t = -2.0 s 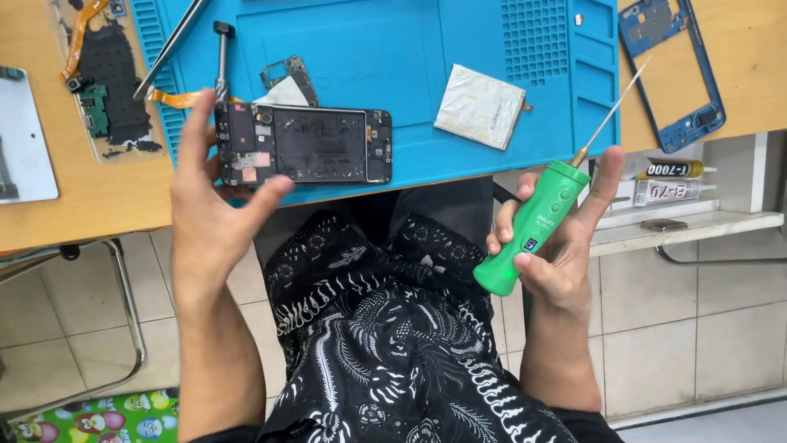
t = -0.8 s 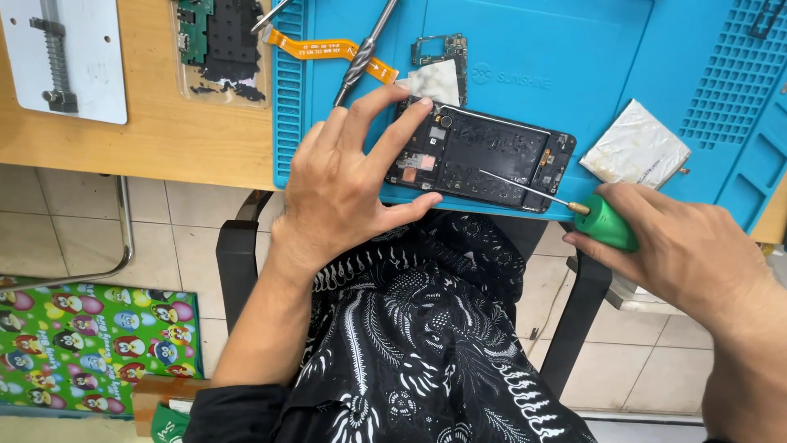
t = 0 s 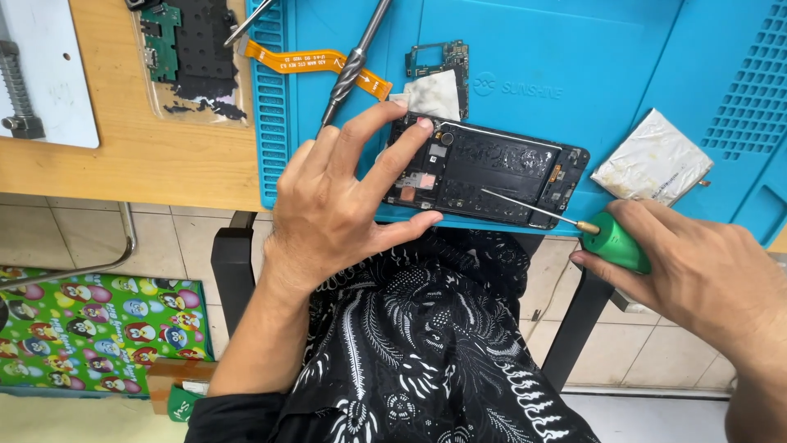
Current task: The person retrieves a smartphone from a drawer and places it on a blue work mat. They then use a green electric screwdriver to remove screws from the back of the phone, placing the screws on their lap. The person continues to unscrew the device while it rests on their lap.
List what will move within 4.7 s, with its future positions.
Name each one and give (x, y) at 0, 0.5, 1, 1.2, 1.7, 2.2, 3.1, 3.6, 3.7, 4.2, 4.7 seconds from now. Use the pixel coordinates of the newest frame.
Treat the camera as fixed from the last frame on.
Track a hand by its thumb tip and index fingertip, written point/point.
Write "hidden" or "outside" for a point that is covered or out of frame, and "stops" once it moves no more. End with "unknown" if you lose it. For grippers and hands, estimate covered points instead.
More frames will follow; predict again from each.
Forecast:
green electric rotary tool: (612, 241) (613, 241) (612, 241) (613, 241) (612, 240) (611, 241) (602, 239) (595, 239) (594, 237) (595, 237) (587, 238)
right hand: (583, 263)/(624, 227) (580, 263)/(626, 226) (581, 262)/(630, 229) (582, 260)/(628, 227) (579, 261)/(626, 226) (580, 261)/(625, 227) (569, 259)/(624, 232) (563, 259)/(616, 229) (562, 259)/(614, 229) (564, 258)/(617, 229) (556, 256)/(611, 229)

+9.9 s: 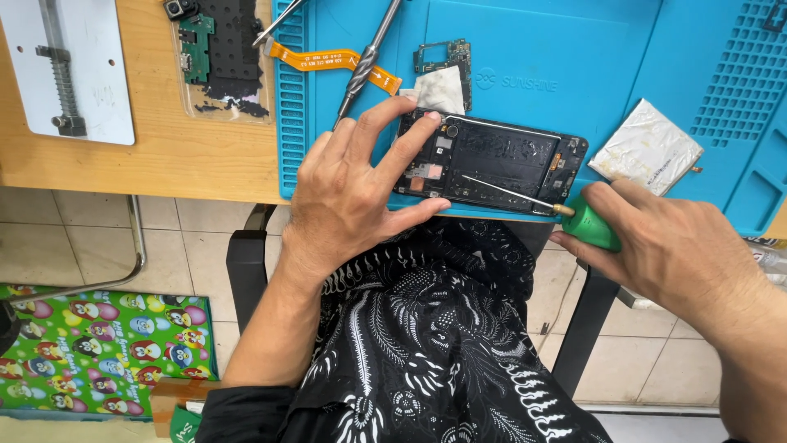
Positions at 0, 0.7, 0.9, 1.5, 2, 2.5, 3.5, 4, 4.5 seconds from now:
green electric rotary tool: (589, 224) (590, 226) (590, 223) (587, 224) (583, 226) (582, 225) (625, 245) (528, 286) (493, 288)
left hand: (459, 197)/(430, 117) (458, 196)/(430, 117) (458, 197)/(432, 117) (458, 196)/(430, 117) (456, 195)/(431, 115) (457, 195)/(431, 117) (464, 213)/(470, 162) (450, 211)/(470, 196) (448, 223)/(439, 230)
right hand: (561, 246)/(610, 218) (563, 246)/(611, 215) (561, 243)/(614, 218) (560, 242)/(612, 217) (556, 245)/(603, 217) (554, 245)/(604, 216) (585, 262)/(616, 223) (501, 295)/(519, 273) (469, 296)/(480, 275)

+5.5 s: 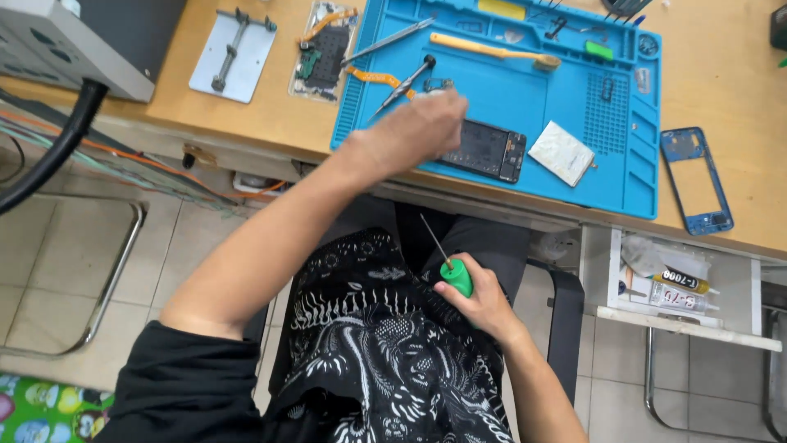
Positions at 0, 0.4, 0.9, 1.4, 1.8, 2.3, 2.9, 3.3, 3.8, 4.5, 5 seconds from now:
green electric rotary tool: (456, 277) (447, 286) (429, 290) (425, 303) (443, 328) (445, 323) (461, 356) (459, 362) (462, 361) (557, 317) (404, 308)
left hand: (444, 120)/(443, 126) (204, 258)/(200, 251) (290, 203)/(287, 181) (361, 281)/(354, 281) (341, 306)/(325, 324) (353, 293)/(333, 313) (362, 323)/(343, 328) (354, 324)/(336, 334) (351, 316)/(337, 329) (333, 248)/(343, 252) (399, 283)/(427, 272)
right hand: (438, 286)/(445, 266) (428, 287)/(437, 277) (410, 290)/(419, 282) (407, 320)/(418, 299) (426, 357)/(430, 313) (434, 333)/(438, 303) (447, 380)/(452, 338) (447, 388)/(452, 346) (452, 390)/(455, 340) (542, 345)/(549, 296) (402, 306)/(390, 296)

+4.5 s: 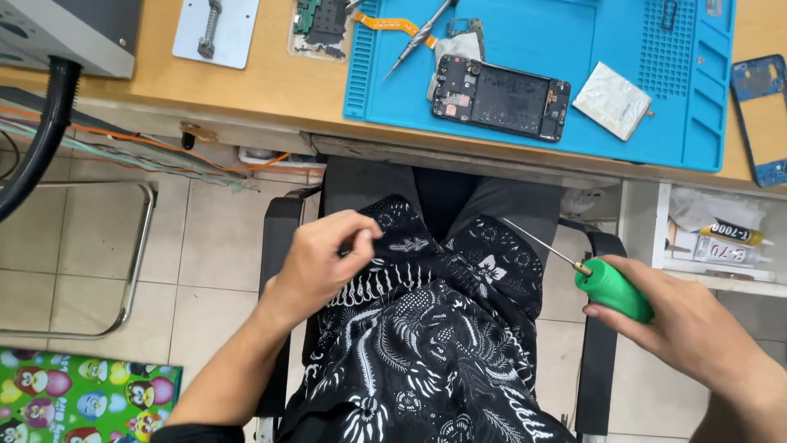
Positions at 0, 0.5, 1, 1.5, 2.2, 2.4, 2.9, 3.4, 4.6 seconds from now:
green electric rotary tool: (611, 289) (446, 291) (414, 296) (427, 307) (397, 289) (390, 291) (398, 314) (402, 331) (395, 325)
left hand: (365, 233)/(376, 237) (443, 269)/(471, 252) (439, 294)/(410, 307) (454, 311)/(419, 315) (424, 283)/(397, 298) (441, 272)/(417, 297) (447, 298)/(427, 324) (450, 330)/(427, 343) (451, 313)/(426, 332)
right hand: (595, 320)/(601, 266) (443, 289)/(426, 276) (489, 287)/(469, 260) (516, 304)/(521, 316) (702, 252)/(703, 257) (666, 251)/(651, 249) (494, 303)/(496, 298) (499, 351)/(515, 354) (498, 326)/(505, 322)

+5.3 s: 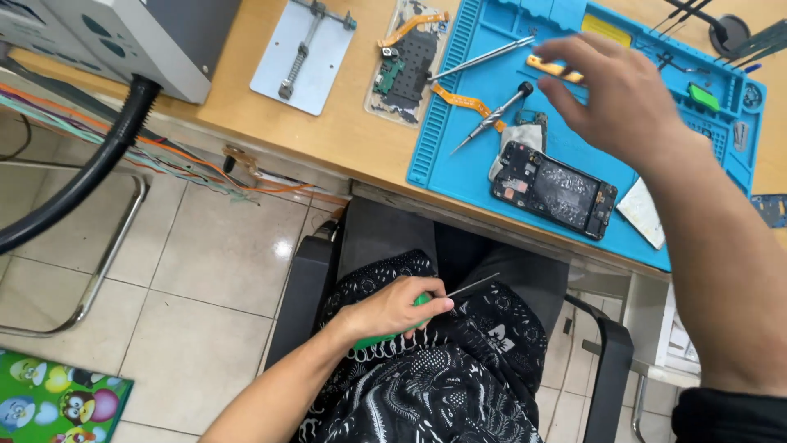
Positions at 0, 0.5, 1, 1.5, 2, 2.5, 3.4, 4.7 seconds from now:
green electric rotary tool: (406, 315) (410, 307) (421, 308) (426, 313) (432, 325) (436, 336) (431, 336) (436, 313)
metal tweezers: (482, 58) (646, 49) (584, 305) (522, 311) (542, 313) (535, 314) (522, 317) (487, 322)
left hand: (453, 303)/(437, 315) (453, 305)/(437, 316) (453, 308)/(442, 315) (455, 313)/(446, 315) (462, 317)/(449, 334) (467, 329)/(455, 353) (460, 326)/(456, 348) (473, 322)/(473, 306)
right hand: (543, 83)/(538, 57) (648, 34)/(635, 33) (576, 321)/(600, 296) (525, 316)/(511, 298) (529, 299)/(521, 297) unknown

